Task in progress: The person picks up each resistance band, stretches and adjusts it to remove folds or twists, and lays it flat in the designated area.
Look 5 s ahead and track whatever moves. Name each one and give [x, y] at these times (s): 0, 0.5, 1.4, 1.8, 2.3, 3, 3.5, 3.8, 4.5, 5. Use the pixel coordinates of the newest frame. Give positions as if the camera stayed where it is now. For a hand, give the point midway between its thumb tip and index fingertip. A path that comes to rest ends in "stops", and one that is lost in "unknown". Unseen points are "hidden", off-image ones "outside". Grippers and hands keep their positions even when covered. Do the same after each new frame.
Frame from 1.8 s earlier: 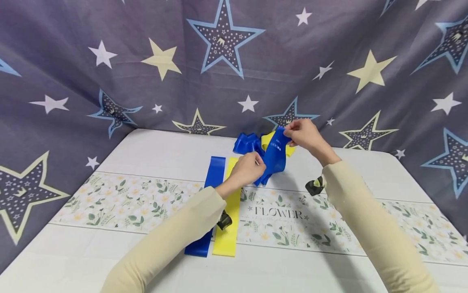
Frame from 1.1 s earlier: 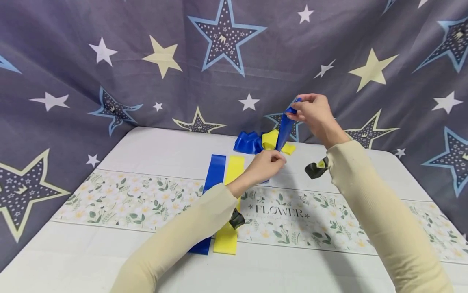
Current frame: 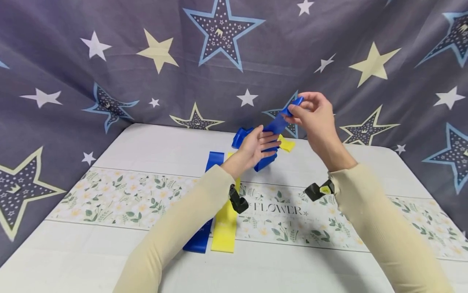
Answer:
blue resistance band: [274, 128] [270, 134] [258, 169] [252, 181] [255, 185] [254, 197] [253, 196] [253, 197] [258, 197] [252, 201]
left hand: [263, 129] [253, 129] [244, 137] [249, 142] [243, 142] [247, 148] [240, 152] [243, 152] [251, 151] [246, 153]
right hand: [288, 103] [283, 130] [266, 203] [261, 218] [262, 226] [257, 237] [257, 239] [255, 240] [256, 241] [250, 249]

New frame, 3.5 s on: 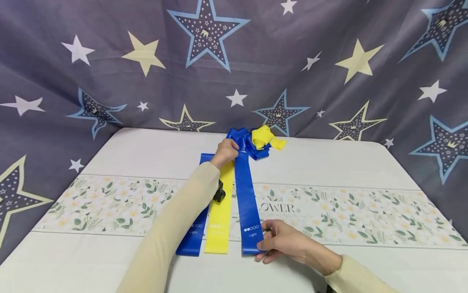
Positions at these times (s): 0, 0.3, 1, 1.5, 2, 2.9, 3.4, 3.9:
left hand: [232, 152] [234, 153] [243, 151] [238, 153] [235, 152] [248, 156] stops
right hand: [250, 239] [248, 240] [249, 241] [244, 249] [256, 232] [265, 160] [261, 155] [259, 149]

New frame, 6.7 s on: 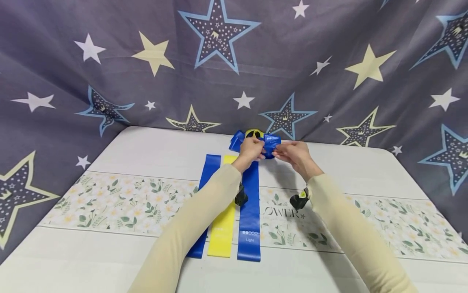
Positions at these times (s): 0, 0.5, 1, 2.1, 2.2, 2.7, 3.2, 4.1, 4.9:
blue resistance band: [271, 145] [272, 144] [279, 133] [293, 111] [293, 111] [284, 118] [278, 137] [275, 161] [273, 187]
left hand: [259, 143] [265, 149] [270, 134] [279, 131] [281, 132] [273, 127] [266, 127] [268, 134] [264, 150]
right hand: [272, 146] [279, 132] [287, 114] [297, 71] [296, 72] [295, 86] [291, 130] [277, 194] [274, 226]

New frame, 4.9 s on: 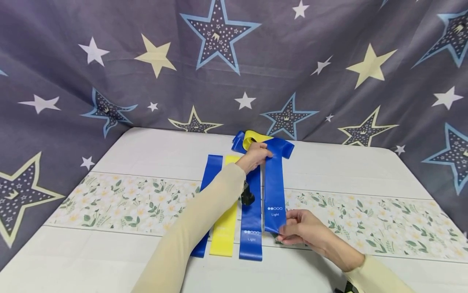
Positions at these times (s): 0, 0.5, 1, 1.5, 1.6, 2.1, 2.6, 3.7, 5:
blue resistance band: [274, 186] [273, 197] [274, 198] [274, 200] [275, 200] [273, 201] [273, 203] [274, 207] [273, 208]
right hand: [275, 225] [273, 236] [278, 245] [274, 250] [274, 250] [272, 237] [279, 248] [284, 238] [291, 159]

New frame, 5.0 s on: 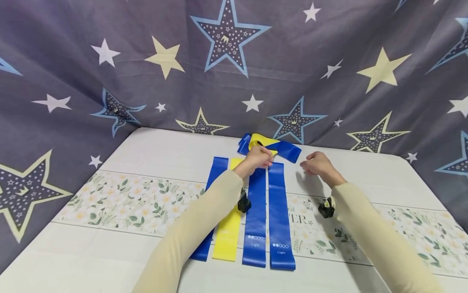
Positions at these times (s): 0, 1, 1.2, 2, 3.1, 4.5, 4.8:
blue resistance band: [284, 150] [282, 135] [281, 132] [278, 136] [281, 141] [295, 140] [298, 144]
left hand: [267, 156] [266, 156] [266, 154] [275, 146] [276, 138] [292, 165] [292, 172]
right hand: [298, 163] [293, 124] [294, 114] [278, 129] [279, 143] [292, 125] [298, 128]

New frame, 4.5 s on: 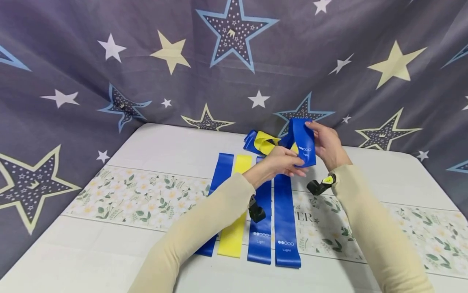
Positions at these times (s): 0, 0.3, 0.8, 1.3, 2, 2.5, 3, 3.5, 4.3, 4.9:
blue resistance band: [302, 138] [306, 142] [307, 153] [306, 160] [306, 169] [306, 177] [308, 183] [309, 192] [306, 208] [306, 211]
left hand: [298, 163] [298, 170] [299, 186] [295, 195] [290, 202] [290, 215] [296, 227] [302, 241] [304, 259] [305, 266]
right hand: [299, 121] [305, 125] [305, 129] [305, 134] [306, 140] [307, 140] [308, 141] [307, 144] [300, 160] [297, 164]

